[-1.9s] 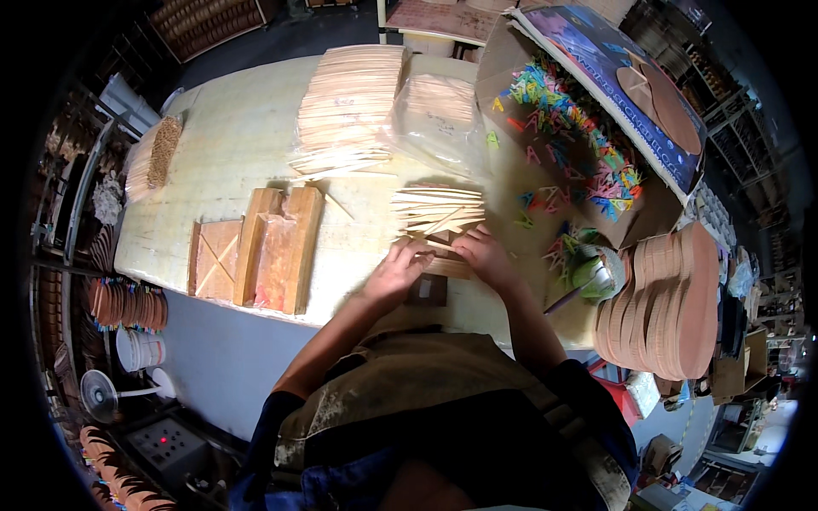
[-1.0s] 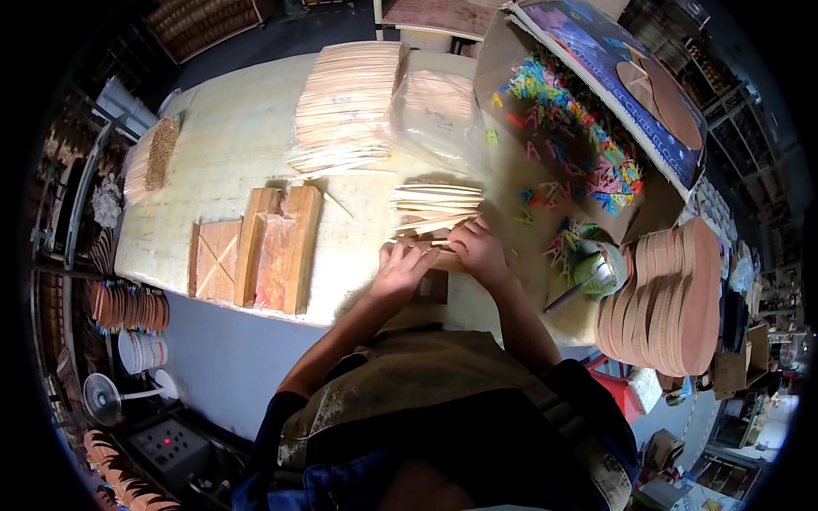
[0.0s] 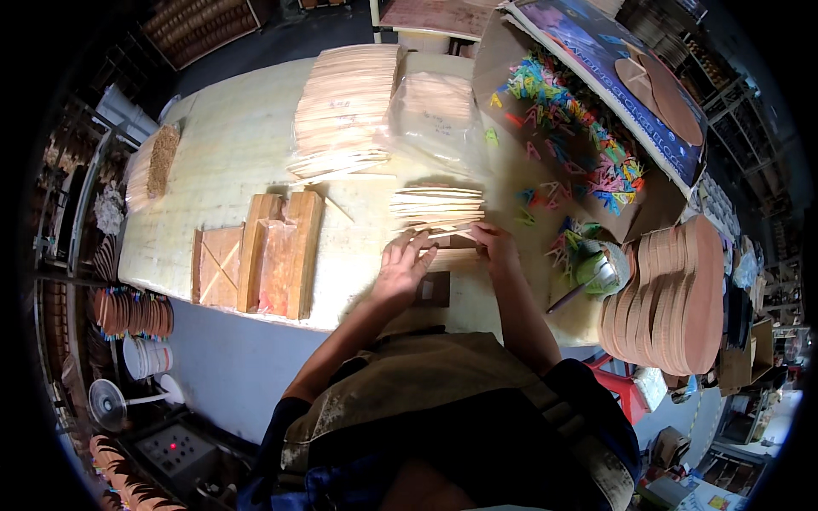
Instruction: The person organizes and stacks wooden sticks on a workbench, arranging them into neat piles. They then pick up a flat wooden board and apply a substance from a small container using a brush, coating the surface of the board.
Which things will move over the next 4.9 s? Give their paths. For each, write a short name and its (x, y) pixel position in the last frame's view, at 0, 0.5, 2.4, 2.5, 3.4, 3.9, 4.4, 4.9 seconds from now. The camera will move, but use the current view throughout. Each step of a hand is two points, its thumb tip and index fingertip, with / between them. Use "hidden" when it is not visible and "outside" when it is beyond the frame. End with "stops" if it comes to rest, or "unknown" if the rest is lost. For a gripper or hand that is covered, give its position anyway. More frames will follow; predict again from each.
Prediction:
bundle of thin wooden sticks: (438, 259) (439, 265) (440, 264) (440, 263) (441, 264) (427, 273) (428, 271) (434, 270)
left hand: (421, 268)/(434, 248) (416, 277)/(432, 255) (419, 277)/(435, 256) (419, 276)/(434, 255) (414, 277)/(433, 255) (376, 256)/(365, 224) (379, 253)/(369, 226) (426, 299)/(429, 254)
right hand: (472, 228)/(470, 227) (474, 243)/(470, 242) (474, 256)/(467, 248) (473, 253)/(466, 244) (470, 249)/(474, 248) (470, 265)/(475, 239) (488, 247)/(479, 240) (467, 282)/(466, 290)

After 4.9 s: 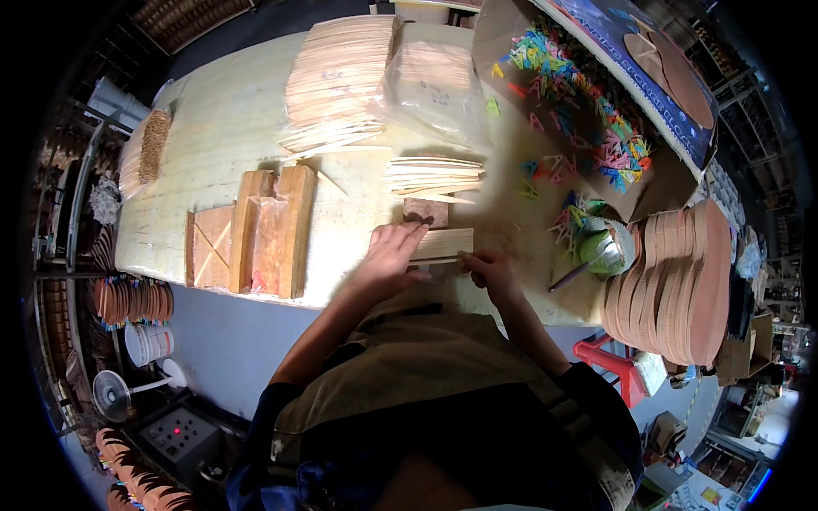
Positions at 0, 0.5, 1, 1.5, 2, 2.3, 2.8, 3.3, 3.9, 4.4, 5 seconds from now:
left hand: (423, 275)/(425, 228) (421, 244)/(428, 212) (415, 211)/(422, 206) (415, 211)/(419, 209) (415, 211)/(425, 200) (414, 212)/(426, 201) (414, 213)/(426, 196) (415, 213)/(427, 194) stops
right hand: (465, 257)/(465, 266) (474, 205)/(468, 210) (475, 191)/(468, 201) (468, 198)/(463, 201) (469, 192)/(464, 191) (467, 189)/(459, 191) (467, 179)/(464, 182) (468, 181)/(467, 184) (469, 180)/(467, 183) (469, 177)/(467, 180) (468, 187)/(460, 184)

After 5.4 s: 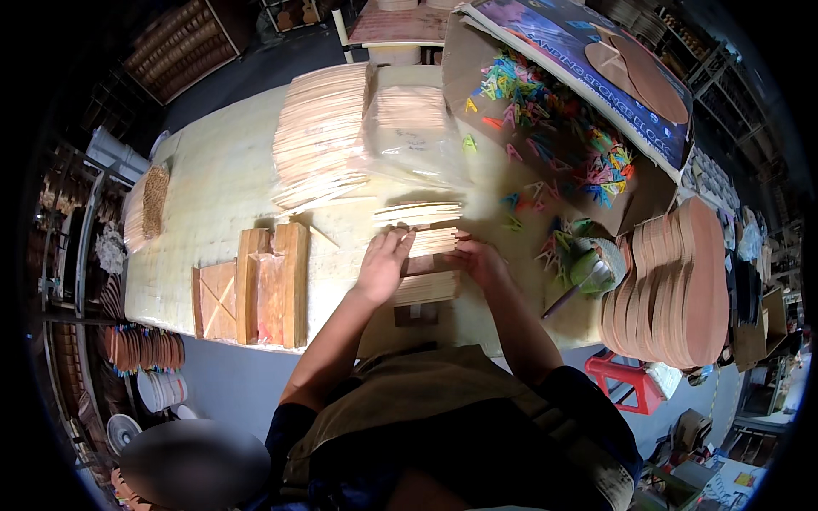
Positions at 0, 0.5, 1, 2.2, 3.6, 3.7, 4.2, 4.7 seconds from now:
loose bunch of wooden sticks: (419, 213) (419, 213) (418, 214) (443, 168) (414, 161) stops
left hand: (397, 258)/(412, 233) (399, 257)/(413, 234) (397, 257)/(411, 235) (398, 259)/(411, 235) (280, 295)/(277, 281) (258, 307)/(250, 298) (250, 300)/(246, 294) (256, 296)/(247, 274)
right hand: (461, 243)/(453, 233) (459, 235)/(453, 229) (456, 221)/(449, 221) (477, 185)/(475, 181) (431, 235)/(424, 209) (373, 278)/(363, 258) (305, 305)/(327, 270) (294, 308)/(311, 276)

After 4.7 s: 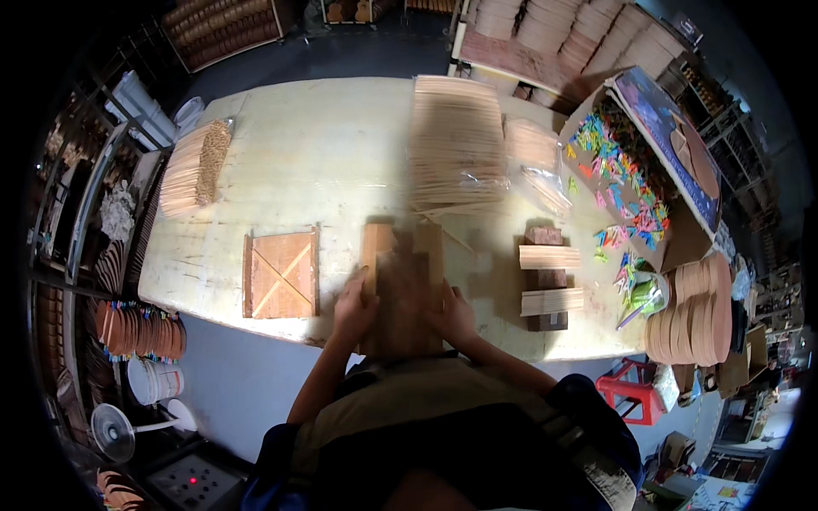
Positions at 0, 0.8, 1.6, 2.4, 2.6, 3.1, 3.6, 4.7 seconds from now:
wooden jig with two raised side rails: (403, 289) (339, 315) (352, 301) stops
left hand: (373, 295)/(361, 269) (307, 315)/(279, 288) (325, 303)/(304, 285) (383, 325)/(369, 308) (385, 324)/(371, 307) (386, 326)/(369, 309) (390, 323)/(391, 321) (388, 314)/(386, 314)
right hand: (424, 312)/(441, 281) (430, 307)/(436, 286) (450, 287)/(450, 286) (425, 288)/(424, 285) (422, 285)/(423, 283) (451, 300)/(453, 299) (423, 308)/(421, 291) (417, 277)/(415, 277)

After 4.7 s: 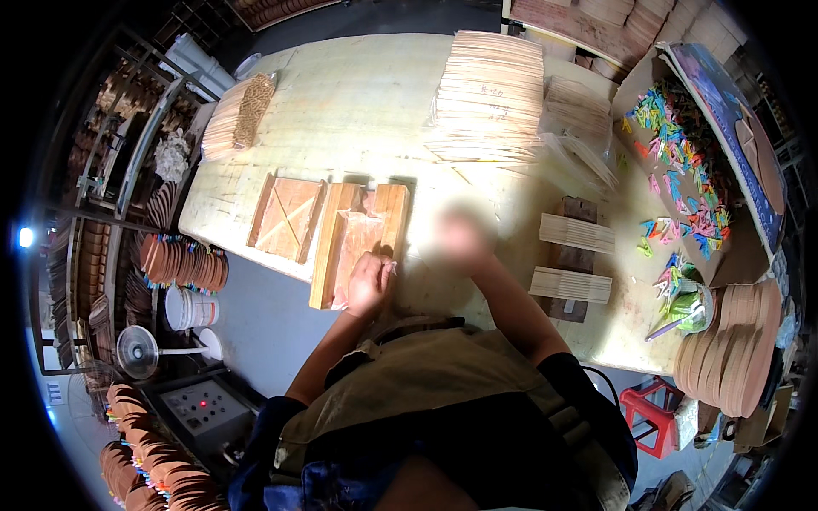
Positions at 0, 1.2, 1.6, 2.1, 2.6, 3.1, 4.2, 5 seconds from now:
right hand: (438, 234)/(436, 234) (441, 220)/(435, 212) (441, 218)/(435, 218) (449, 221)/(441, 216) (451, 222)/(443, 221) (437, 237)/(438, 238) (460, 224)/(461, 223) (448, 248)/(445, 235)

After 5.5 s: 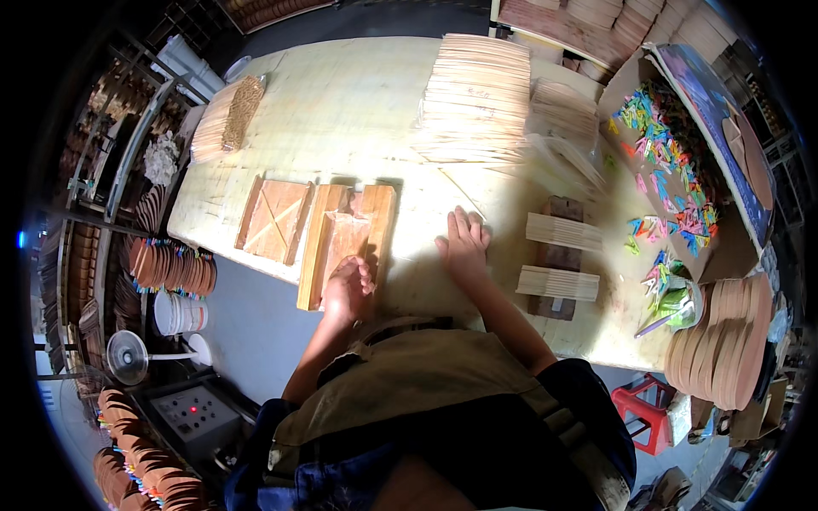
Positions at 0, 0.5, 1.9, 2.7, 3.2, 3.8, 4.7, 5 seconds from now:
left hand: (354, 258)/(359, 262) (352, 259)/(355, 268) (355, 258)/(359, 267) (348, 263)/(352, 270) (388, 283)/(390, 294) (383, 325)/(388, 332) (368, 369)/(369, 379) (380, 359)/(382, 368)
right hand: (441, 239)/(449, 217) (450, 217)/(446, 206) (465, 206)/(458, 203) (465, 230)/(466, 218) (480, 244)/(484, 232) (443, 302)/(445, 303) (486, 288)/(485, 283) (484, 295)/(480, 291)

